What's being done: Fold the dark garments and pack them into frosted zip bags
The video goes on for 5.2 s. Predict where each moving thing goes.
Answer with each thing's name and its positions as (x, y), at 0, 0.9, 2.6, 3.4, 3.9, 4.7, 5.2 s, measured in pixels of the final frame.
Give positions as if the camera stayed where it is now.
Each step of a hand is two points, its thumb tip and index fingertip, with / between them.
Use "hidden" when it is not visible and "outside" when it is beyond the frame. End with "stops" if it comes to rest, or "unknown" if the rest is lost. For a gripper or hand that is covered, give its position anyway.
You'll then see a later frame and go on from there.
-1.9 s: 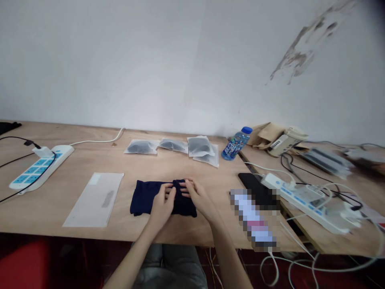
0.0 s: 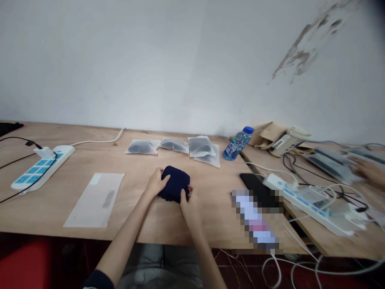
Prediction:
navy blue garment: (174, 184) (173, 202) (175, 191) (176, 210) (177, 202) (175, 202) (175, 210)
left hand: (169, 175)/(166, 172) (169, 186)/(171, 179) (168, 182)/(166, 179) (166, 214)/(165, 208) (171, 185)/(171, 180) (164, 214)/(170, 195) (167, 197)/(168, 193)
right hand: (184, 190)/(187, 185) (179, 198)/(179, 187) (181, 182)/(179, 179) (191, 218)/(187, 209) (188, 192)/(186, 189) (185, 221)/(178, 198) (186, 200)/(182, 194)

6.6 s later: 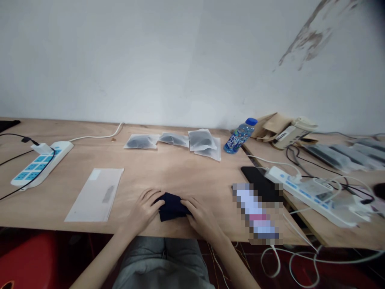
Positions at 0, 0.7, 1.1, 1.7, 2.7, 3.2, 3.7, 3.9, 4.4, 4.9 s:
navy blue garment: (173, 206) (174, 206) (167, 207) (164, 208) (173, 206) (171, 203) (171, 196) (166, 189) (153, 194) (151, 198)
frosted zip bag: (96, 194) (96, 194) (96, 194) (95, 194) (149, 187) (152, 191) (155, 191) (156, 191) (154, 195) (156, 200)
left hand: (158, 205)/(165, 202) (166, 209)/(166, 207) (128, 195)/(126, 189) (115, 195)/(112, 194) (146, 199)/(153, 182) (156, 211)/(164, 189) (161, 212)/(168, 186) (161, 212)/(169, 187) (167, 222)/(176, 203) (178, 177)/(181, 180)
right hand: (192, 211)/(179, 202) (181, 207)/(178, 194) (176, 207)/(173, 198) (174, 205)/(168, 199) (179, 204)/(174, 193) (171, 195)/(174, 187) (174, 203)/(170, 185) (164, 199)/(166, 180) (185, 193)/(179, 193) (181, 177)/(179, 184)

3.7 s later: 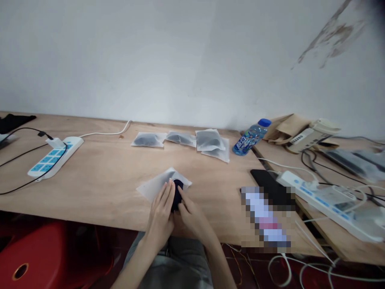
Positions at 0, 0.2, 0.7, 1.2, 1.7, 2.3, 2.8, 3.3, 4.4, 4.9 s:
navy blue garment: (177, 195) (172, 187) (159, 192) (157, 195) (157, 187) (167, 193) (169, 192) (171, 192) (180, 156) (181, 150)
frosted zip bag: (162, 189) (163, 189) (161, 193) (162, 198) (163, 185) (167, 191) (169, 191) (170, 191) (180, 157) (181, 152)
left hand: (167, 210)/(175, 185) (167, 211)/(176, 186) (173, 220)/(183, 202) (185, 177)/(187, 180) (166, 158)/(166, 162) (157, 180)/(157, 172) (167, 195)/(171, 180) (168, 196)/(171, 182) (177, 173)/(179, 163) (180, 167)/(182, 162)
right hand: (180, 202)/(176, 184) (171, 197)/(172, 179) (191, 193)/(186, 193) (187, 177)/(185, 184) (183, 199)/(181, 208) (183, 185)/(178, 178) (173, 197)/(168, 184) (175, 198)/(170, 186) (186, 175)/(185, 166) (188, 167)/(186, 163)

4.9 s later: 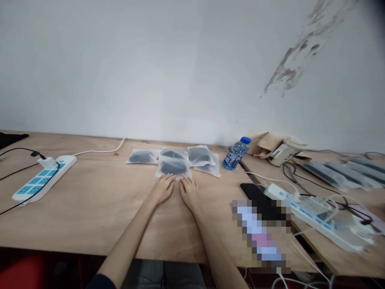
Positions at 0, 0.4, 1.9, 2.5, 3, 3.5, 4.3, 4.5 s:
black garment: (200, 155) (200, 155) (200, 155) (200, 155) (206, 157) (171, 216) (171, 229) (170, 223)
frosted zip bag: (201, 156) (201, 156) (201, 156) (201, 156) (208, 157) (176, 215) (174, 228) (175, 222)
left hand: (173, 183)/(175, 178) (167, 186)/(168, 193) (167, 187)/(169, 193) (171, 190)/(171, 195) (171, 191)/(171, 196) (152, 188)/(156, 189) (179, 194)/(180, 197) (164, 198)/(166, 202)
right hand: (181, 183)/(179, 179) (170, 190)/(167, 188) (172, 190)/(167, 191) (195, 165)/(197, 164) (214, 155)/(209, 158) unknown

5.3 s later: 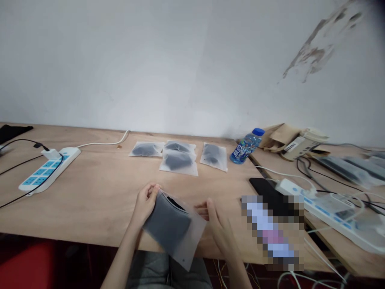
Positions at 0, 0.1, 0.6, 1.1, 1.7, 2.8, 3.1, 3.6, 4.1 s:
black garment: (167, 222) (168, 223) (170, 224) (177, 205) (187, 210) (173, 218) (162, 218) (165, 218) (165, 219)
frosted zip bag: (174, 227) (175, 229) (174, 232) (164, 212) (108, 206) (99, 205) stops
left hand: (160, 185)/(162, 190) (163, 185)/(164, 189) (172, 184)/(173, 181) (152, 196)/(153, 200) (98, 192)/(93, 186) (151, 208)/(145, 200) (139, 206)/(128, 195) (125, 204)/(118, 193) (115, 228)/(125, 221)

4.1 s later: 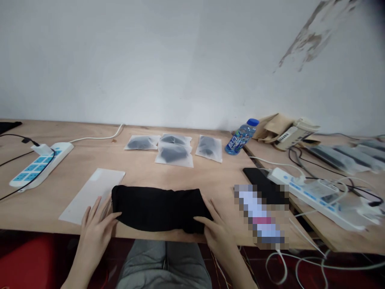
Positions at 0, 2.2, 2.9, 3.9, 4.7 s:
navy blue garment: (174, 154) (174, 158) (169, 198) (170, 195) (167, 190)
frosted zip bag: (174, 155) (175, 159) (171, 198) (167, 191) (160, 188)
black garment: (160, 209) (175, 205) stops
left hand: (111, 219)/(121, 212) (151, 187)/(148, 176) (186, 174)/(190, 174) (145, 180)/(149, 178) (138, 183)/(133, 171)
right hand: (207, 224)/(193, 218) (194, 154)/(189, 156) (189, 177)/(190, 181) (191, 198)/(183, 194) (171, 190)/(170, 192)

